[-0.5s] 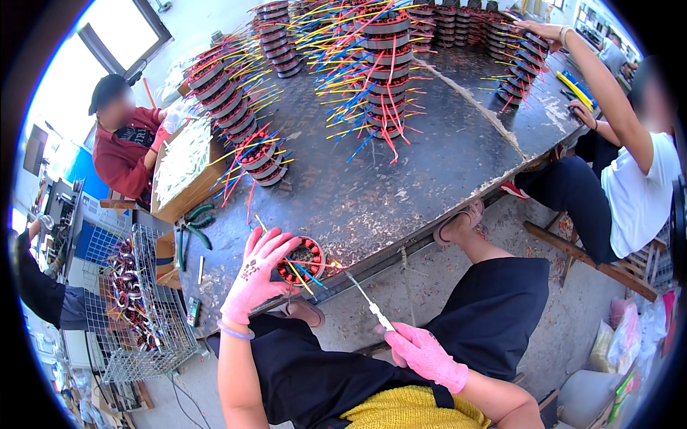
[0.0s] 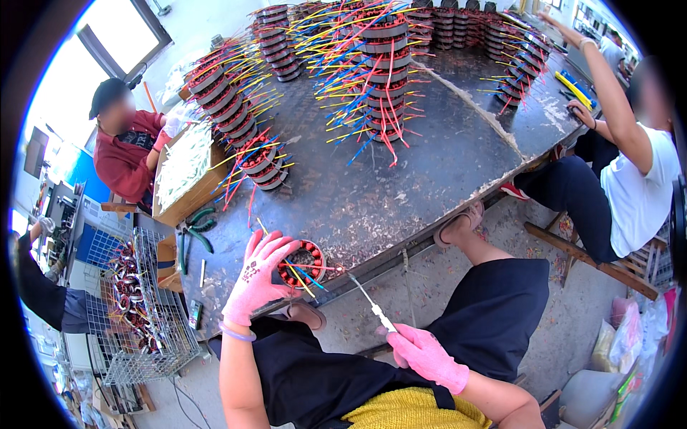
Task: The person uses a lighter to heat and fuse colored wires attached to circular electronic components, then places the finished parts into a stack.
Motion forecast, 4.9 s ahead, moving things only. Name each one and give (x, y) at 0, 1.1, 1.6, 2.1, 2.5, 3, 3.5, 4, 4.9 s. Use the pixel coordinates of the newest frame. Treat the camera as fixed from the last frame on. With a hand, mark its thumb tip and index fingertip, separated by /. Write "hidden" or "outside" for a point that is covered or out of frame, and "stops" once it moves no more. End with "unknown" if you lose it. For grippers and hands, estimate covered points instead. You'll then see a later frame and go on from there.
red-wound stator ring with colored wires: (302, 264) (243, 144) (248, 147) stops
white long-neck lighter: (380, 314) (435, 286) (435, 282) (436, 287) (463, 275) (475, 261) (480, 255) (474, 254) (481, 256)
left hand: (296, 294)/(297, 243) (258, 158)/(228, 141) (264, 161)/(233, 145) (251, 160)/(233, 144) (347, 180)/(336, 165) (381, 130)/(349, 117) (386, 132)/(339, 114) (384, 128)/(344, 107) (386, 131)/(352, 104)
right hand: (390, 335)/(378, 333) (443, 305)/(442, 325) (446, 301)/(442, 321) (444, 307)/(442, 328) (468, 296)/(462, 316) (479, 282)/(466, 293) (486, 275)/(472, 288) (476, 275)/(462, 282) (482, 278)/(469, 289)

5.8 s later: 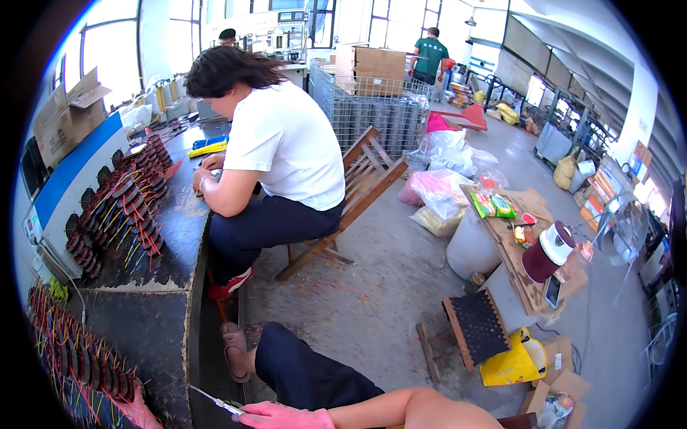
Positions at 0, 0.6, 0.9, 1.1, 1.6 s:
left hand: (133, 388)/(109, 383) (133, 393)/(106, 393) (137, 395)/(108, 393) (139, 396)/(108, 393) outside
right hand: (234, 416)/(248, 427) (235, 419)/(251, 428) (237, 421)/outside (237, 421)/outside (251, 409)/(247, 415)

